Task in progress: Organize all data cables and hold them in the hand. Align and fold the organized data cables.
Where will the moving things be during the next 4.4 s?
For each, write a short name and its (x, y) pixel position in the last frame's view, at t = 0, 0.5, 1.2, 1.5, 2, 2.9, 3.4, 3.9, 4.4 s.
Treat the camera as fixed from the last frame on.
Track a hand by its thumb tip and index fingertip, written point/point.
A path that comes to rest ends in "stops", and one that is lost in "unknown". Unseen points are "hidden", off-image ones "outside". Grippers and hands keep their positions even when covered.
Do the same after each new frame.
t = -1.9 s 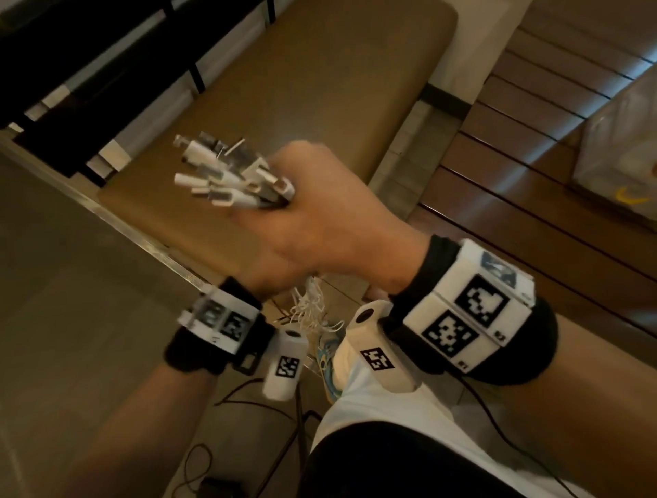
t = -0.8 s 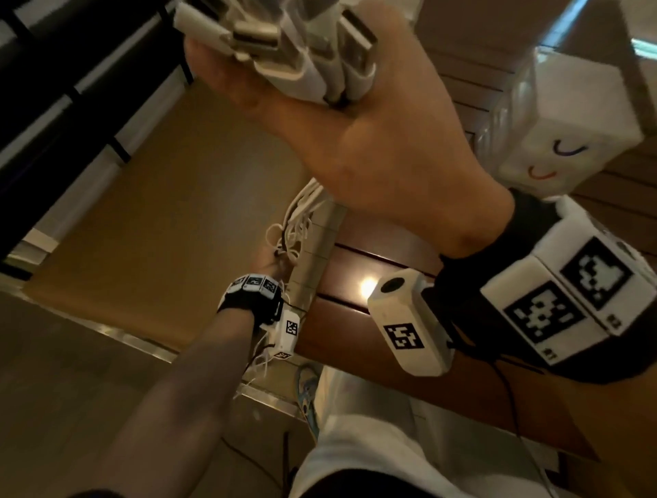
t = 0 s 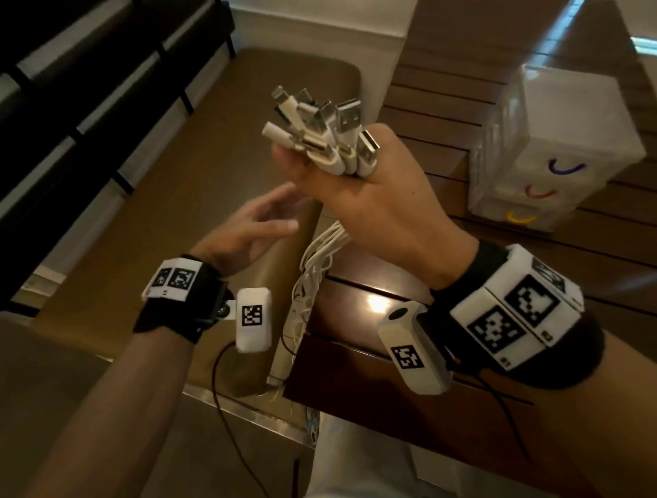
bundle of mostly white data cables: (326, 139) (472, 114) outside outside outside outside (649, 313) (628, 306) outside
left hand: (304, 236)/(313, 197) (342, 279)/(328, 282) (500, 240)/(478, 250) (520, 297)/(484, 296) outside outside outside outside (632, 331)/(584, 329)
right hand: (285, 155)/(304, 196) (443, 114)/(464, 167) outside outside outside outside outside/(641, 196) (640, 235)/(627, 222) outside

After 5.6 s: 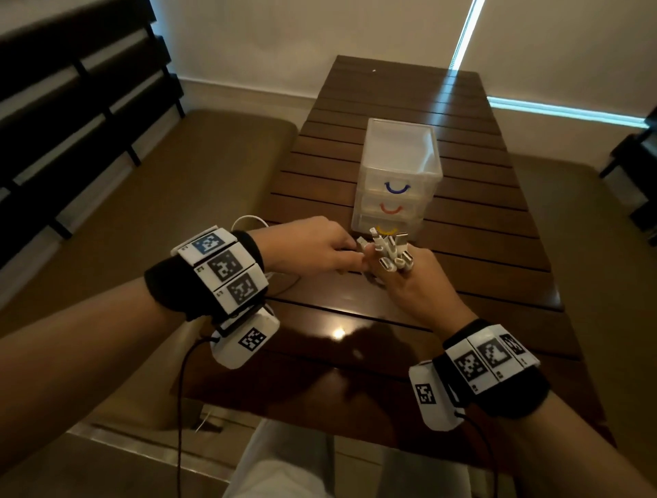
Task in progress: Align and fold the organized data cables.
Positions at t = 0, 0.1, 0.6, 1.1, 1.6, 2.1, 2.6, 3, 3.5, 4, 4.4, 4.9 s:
bundle of mostly white data cables: (390, 253) (392, 254) (377, 263) (386, 250) (381, 228) (389, 236) (375, 235) (345, 248) (395, 202) (441, 187) (434, 197) (440, 208)
left hand: (369, 257)/(348, 273) (367, 258)/(349, 274) (369, 262)/(355, 272) (386, 263)/(365, 270) (406, 234)/(381, 229) (397, 230)/(388, 221) (308, 283)/(299, 284) (227, 278)/(209, 279) (215, 264)/(191, 268) (266, 224)/(266, 234) (235, 227)/(243, 228) (222, 230)/(198, 253)
right hand: (367, 250)/(371, 274) (365, 249)/(367, 273) (347, 278)/(341, 279) (352, 265)/(367, 270) (357, 251)/(361, 256) (357, 257)/(368, 274) (353, 249)/(354, 248) (320, 262)/(323, 264) (369, 208)/(369, 216) (420, 185)/(420, 199) (413, 199)/(416, 209) (418, 212)/(431, 227)

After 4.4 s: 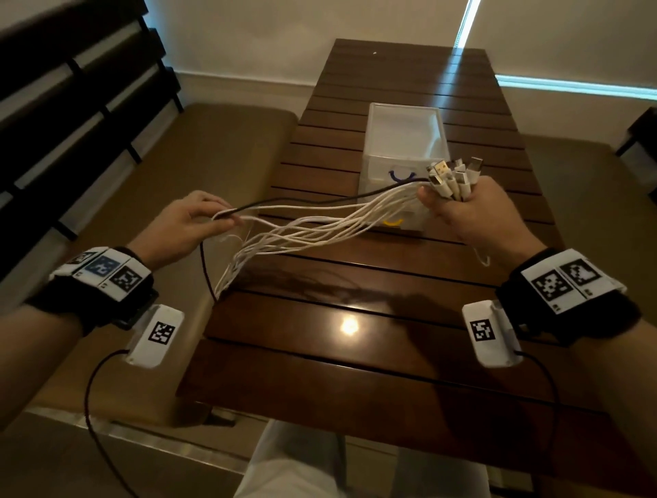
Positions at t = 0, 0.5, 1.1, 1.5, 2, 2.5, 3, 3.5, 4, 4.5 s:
bundle of mostly white data cables: (441, 185) (448, 196) (447, 197) (437, 207) (407, 211) (403, 208) (397, 204) (396, 212) (403, 206) (419, 213)
left hand: (233, 224)/(242, 225) (220, 228)/(197, 252) (160, 141)/(147, 165) (198, 236)/(195, 209) (399, 249)/(401, 224) (368, 225)/(353, 260) (396, 264)/(381, 246) (379, 275)/(376, 263) (378, 269)/(379, 261) (380, 285)/(369, 278)
right hand: (419, 188)/(422, 199) (425, 202)/(439, 218) (427, 202)/(442, 220) (415, 211)/(425, 225) (374, 218)/(374, 223) (363, 199)/(357, 203) (351, 207)/(341, 210) (350, 207)/(344, 216) (347, 205)/(336, 218) (363, 204)/(376, 251)

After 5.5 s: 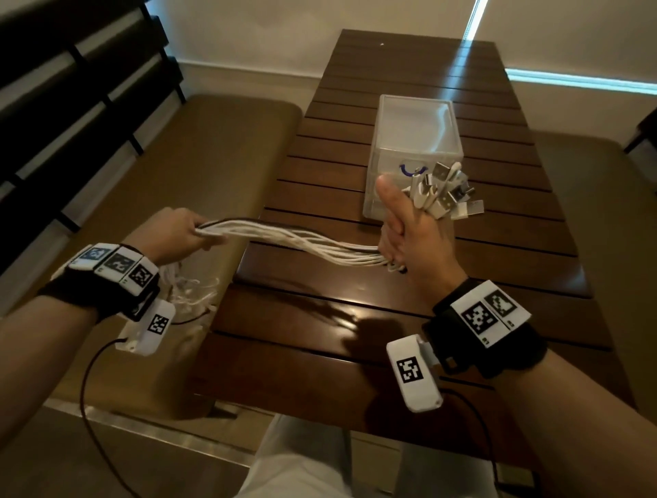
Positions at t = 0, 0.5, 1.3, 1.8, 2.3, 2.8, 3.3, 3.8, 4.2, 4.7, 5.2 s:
bundle of mostly white data cables: (435, 195) (490, 194) (424, 235) (412, 231) (382, 226) (392, 235) (398, 251) (416, 237) (422, 235) (408, 236) (407, 236)
left hand: (229, 239)/(212, 250) (375, 292)/(382, 201) (382, 270)/(372, 272) (377, 241)/(364, 252) (366, 228)/(362, 221) (362, 248)/(341, 248) (370, 246)/(333, 255) (367, 225)/(340, 251) (367, 224)/(366, 252) (417, 296)/(391, 233) (396, 296)/(386, 267)
right hand: (379, 182)/(401, 229) (428, 180)/(437, 222) (380, 238)/(386, 259) (376, 235)/(366, 252) (361, 249)/(369, 249) (380, 247)/(390, 260) (374, 255)/(402, 271) (377, 237)/(400, 261) (390, 220)/(388, 254) (376, 211)/(357, 219) (366, 220)/(353, 230)

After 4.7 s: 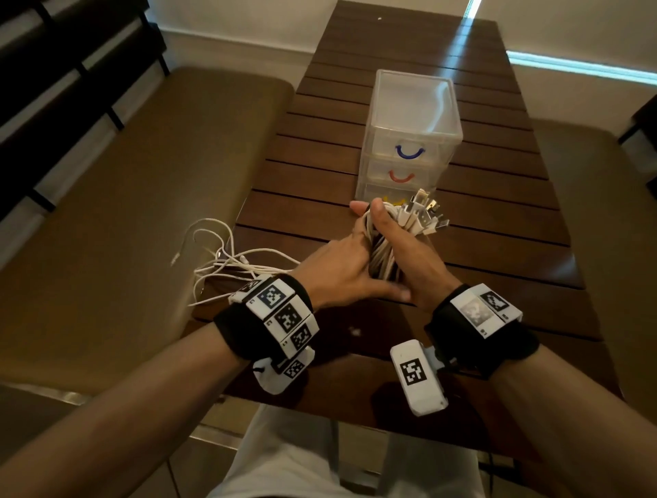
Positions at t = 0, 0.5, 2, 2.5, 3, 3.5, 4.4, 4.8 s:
bundle of mostly white data cables: (402, 222) (402, 222) (407, 213) (400, 219) (357, 225) (376, 221) (373, 252) (366, 259)
left hand: (410, 285)/(385, 218) (388, 284)/(378, 254) (390, 287)/(376, 279) (345, 310)/(332, 303) (352, 288)/(338, 278) (370, 298)/(353, 293) (373, 293)/(382, 291) (364, 277)/(343, 294)
right hand: (370, 194)/(349, 203) (359, 203)/(344, 214) (369, 189)/(375, 232) (348, 210)/(374, 248) (324, 233)/(343, 247) (339, 231)/(359, 250) (347, 275)/(345, 275) (338, 287)/(341, 284)

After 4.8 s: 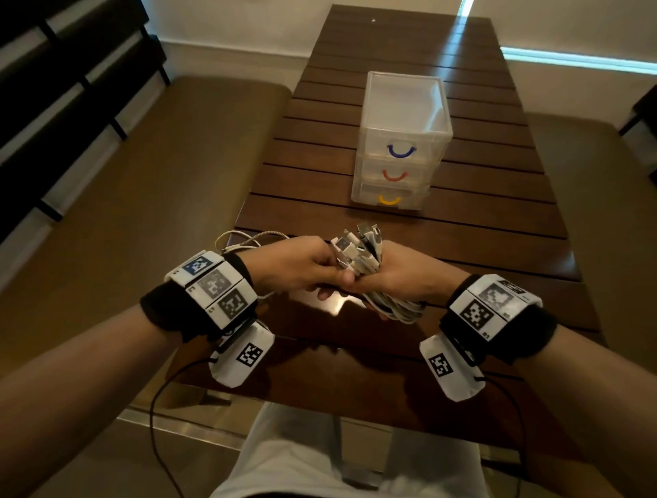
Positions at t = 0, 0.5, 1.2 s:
bundle of mostly white data cables: (359, 257) (355, 259) (343, 231)
left hand: (358, 274)/(337, 291) (355, 269)/(339, 286) (241, 262)/(219, 260)
right hand: (332, 284)/(336, 281) (351, 294)/(354, 282) (354, 254)/(357, 251)

